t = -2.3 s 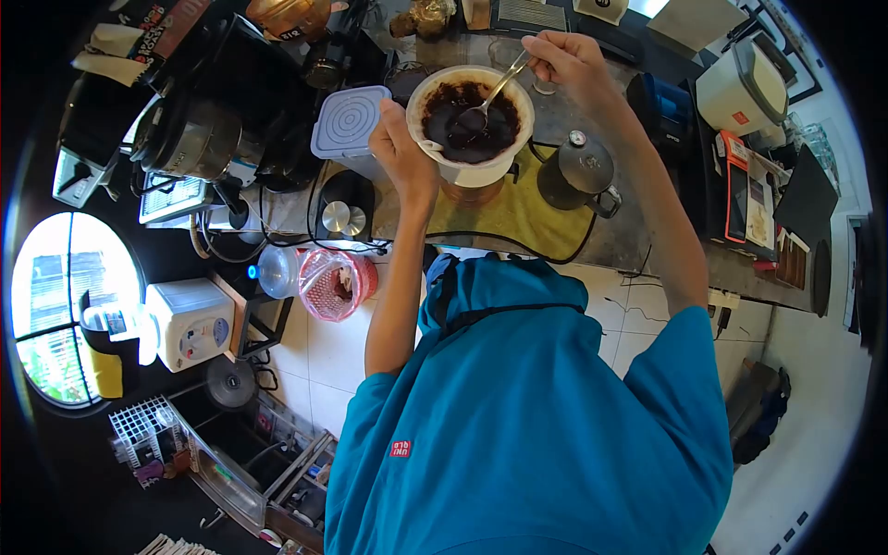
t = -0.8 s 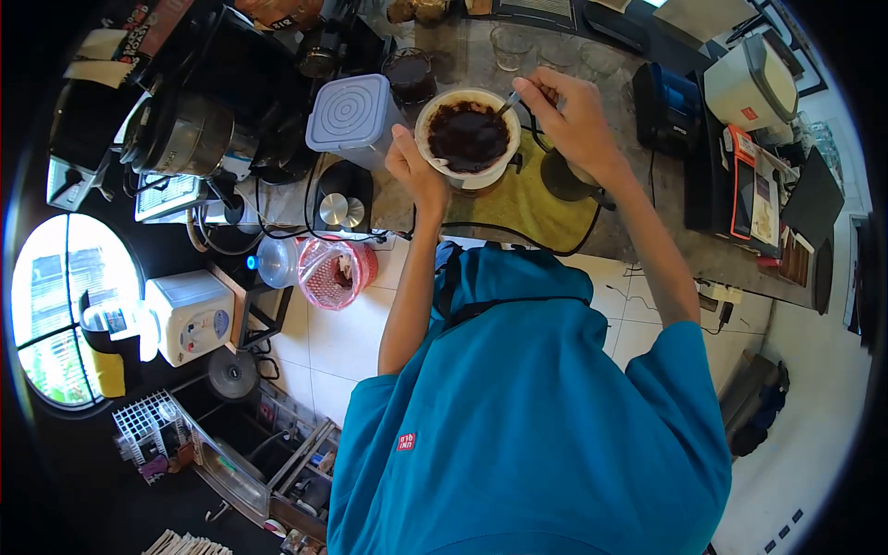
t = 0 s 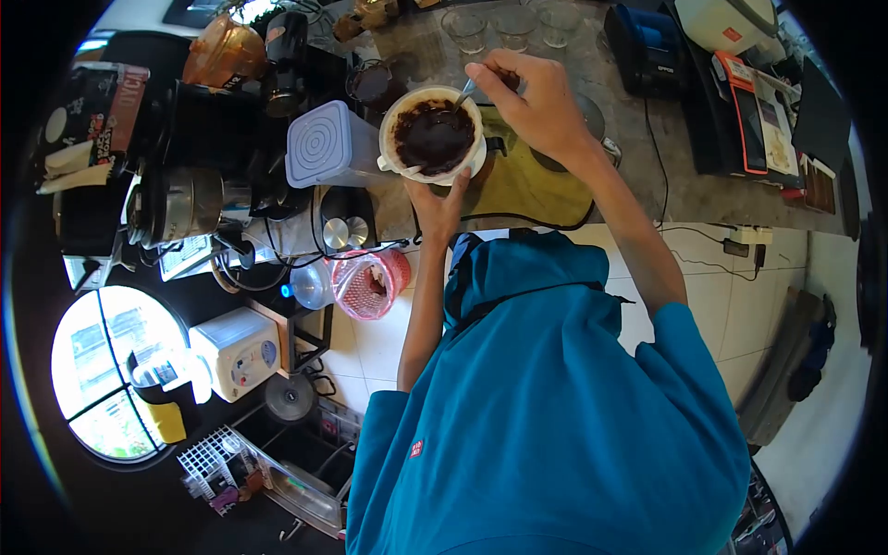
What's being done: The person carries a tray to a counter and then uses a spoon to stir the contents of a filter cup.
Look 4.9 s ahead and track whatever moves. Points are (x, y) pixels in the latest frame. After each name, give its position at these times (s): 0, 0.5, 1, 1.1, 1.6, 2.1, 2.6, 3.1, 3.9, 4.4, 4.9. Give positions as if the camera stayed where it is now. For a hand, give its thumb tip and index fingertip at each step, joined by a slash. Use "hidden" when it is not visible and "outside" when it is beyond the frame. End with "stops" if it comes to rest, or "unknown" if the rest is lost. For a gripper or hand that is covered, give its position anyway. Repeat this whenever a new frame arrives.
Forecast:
metal spoon: (462, 96) (460, 107) (453, 100) (451, 104) (458, 118) (450, 111) (470, 122) (455, 113) (455, 110) (465, 123) (460, 119)
white coffee dripper with filter and grounds: (431, 135) (435, 137) (444, 139) (454, 142) (468, 145) (463, 142) (465, 144) (459, 142) (470, 143) stops
left hand: (461, 168)/(429, 152) (467, 174)/(446, 159) (453, 167)/(441, 137) (451, 172)/(440, 137) (464, 179)/(456, 148) (460, 172)/(451, 139) stops
right hand: (473, 75)/(485, 77) (495, 70)/(503, 92) (482, 78)/(498, 98) (481, 82)/(494, 103) (497, 98)/(492, 121) (483, 98)/(491, 117) (528, 110)/(513, 143) (487, 101)/(492, 119) (491, 98)/(497, 114) (484, 106)/(492, 127) (509, 94)/(505, 122)

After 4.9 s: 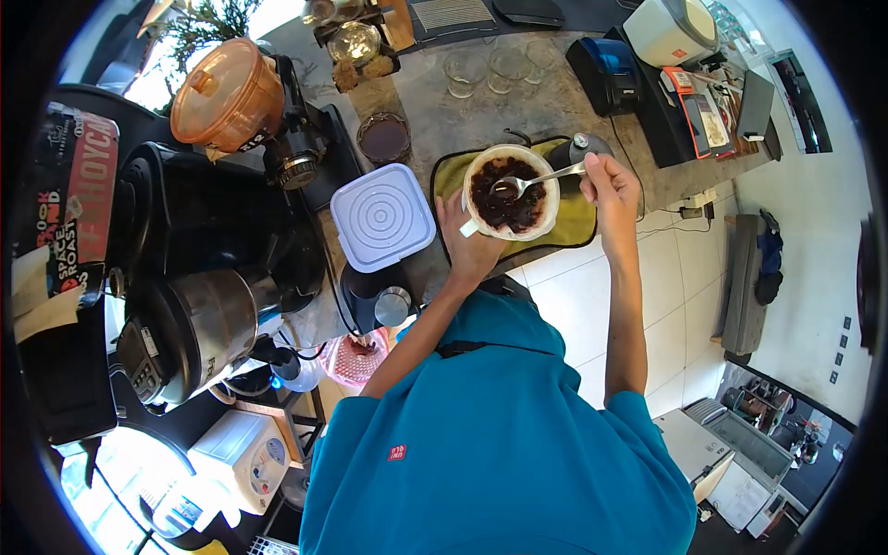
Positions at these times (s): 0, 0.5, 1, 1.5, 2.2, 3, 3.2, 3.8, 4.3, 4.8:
metal spoon: (541, 178) (547, 177) (545, 181) (553, 174) (536, 172) (521, 163) (518, 159) (536, 162) (517, 157) (544, 165)
white coffee dripper with filter and grounds: (511, 191) (504, 193) (502, 192) (503, 193) (504, 192) (488, 189) stops
left hand: (512, 227)/(488, 189) (505, 225)/(487, 195) (503, 223)/(483, 194) (505, 225)/(484, 195) (504, 222)/(486, 193) (493, 222)/(484, 198) (501, 221)/(486, 193) (505, 218)/(477, 188) stops
right hand: (590, 156)/(584, 178) (563, 173)/(570, 174) (575, 164)/(570, 185) (591, 166)/(592, 172) (564, 142)/(566, 162) (524, 148)/(530, 152) (525, 127)/(539, 140) (549, 128)/(549, 126) (529, 115)/(534, 134) (559, 133)/(558, 128)

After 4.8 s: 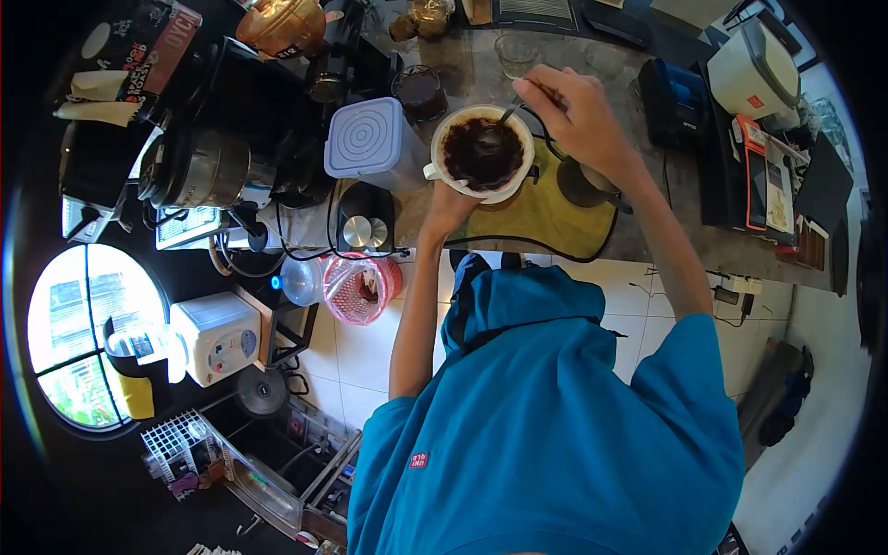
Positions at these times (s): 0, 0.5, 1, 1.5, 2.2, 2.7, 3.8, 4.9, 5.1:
right hand: (521, 87)/(535, 90) (531, 88)/(539, 106) (534, 83)/(545, 97) (531, 86)/(540, 114) (520, 95)/(530, 108) (537, 76)/(543, 98) (536, 77)/(546, 105) (547, 78)/(554, 104) (550, 76)/(557, 98)

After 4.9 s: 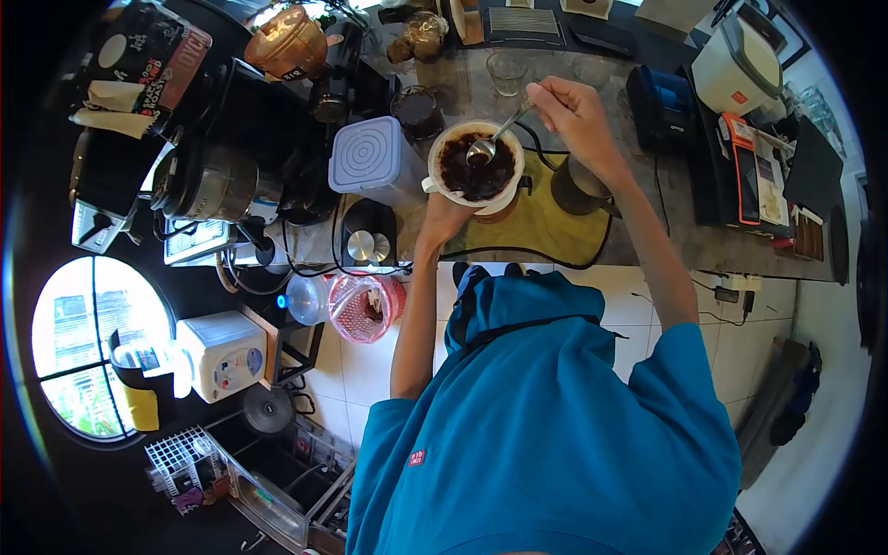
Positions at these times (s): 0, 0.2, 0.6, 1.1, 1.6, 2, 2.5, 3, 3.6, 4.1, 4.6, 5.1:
metal spoon: (504, 128) (507, 125) (507, 127) (508, 124) (509, 125) (507, 137) (506, 122) (501, 122) (503, 141) (482, 128) (490, 133) (498, 138)
right hand: (531, 90)/(540, 115) (533, 88)/(542, 109) (532, 91)/(546, 115) (534, 90)/(544, 106) (524, 99)/(536, 101) (524, 105)/(538, 128) (535, 82)/(546, 106) (519, 94)/(533, 99) (517, 113)/(526, 127) (488, 108)/(506, 108) (497, 105)/(520, 113) (520, 101)/(528, 122)

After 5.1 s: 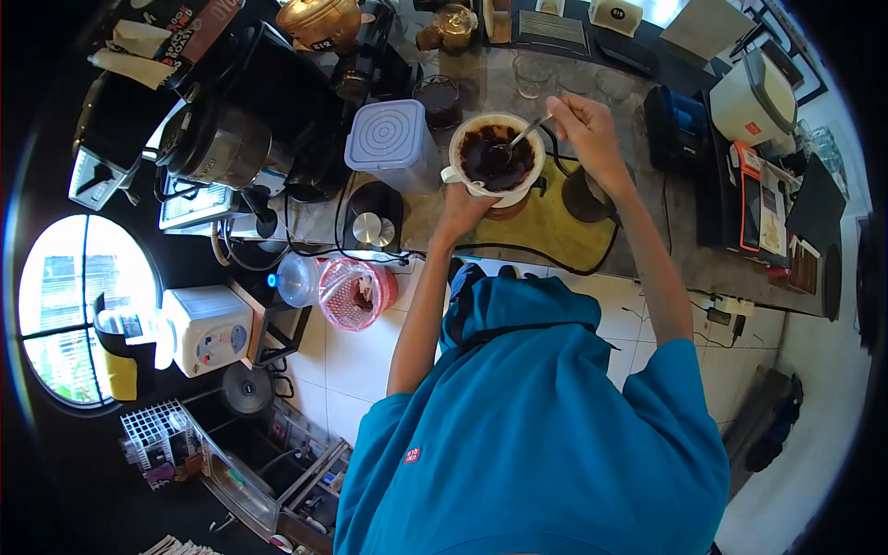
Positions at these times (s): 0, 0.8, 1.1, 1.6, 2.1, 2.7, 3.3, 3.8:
right hand: (550, 102)/(554, 124) (552, 107)/(553, 132) (565, 95)/(568, 117) (544, 115)/(548, 127) (566, 91)/(570, 112) (551, 102)/(554, 125) (552, 102)/(562, 113) (561, 98)/(559, 120)

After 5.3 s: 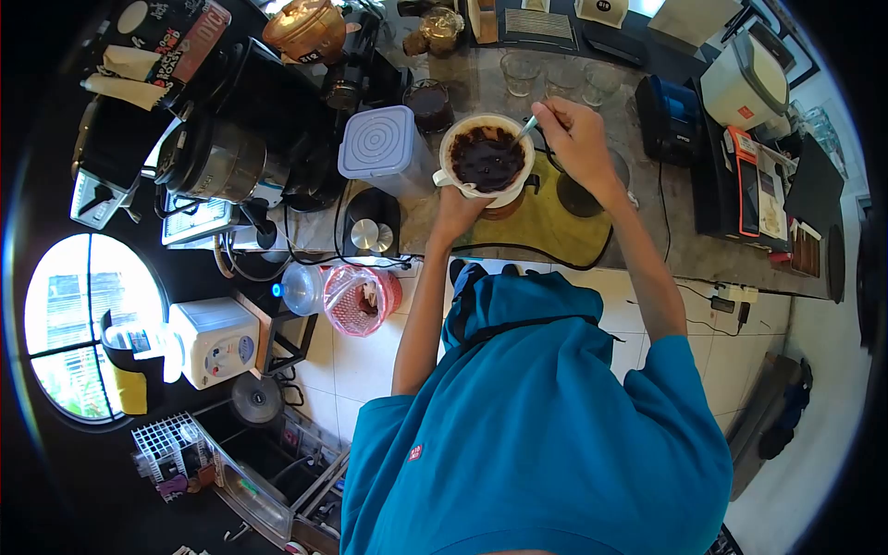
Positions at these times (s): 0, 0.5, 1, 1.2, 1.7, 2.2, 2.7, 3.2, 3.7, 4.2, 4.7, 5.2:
right hand: (538, 108)/(546, 122) (547, 91)/(548, 113) (542, 109)/(543, 130) (551, 99)/(550, 122) (538, 108)/(545, 114) (547, 97)/(545, 116) (537, 108)/(539, 124) (547, 99)/(550, 113) (546, 105)/(544, 124) (542, 107)/(553, 116) (551, 101)/(550, 123) (535, 116)/(545, 119)

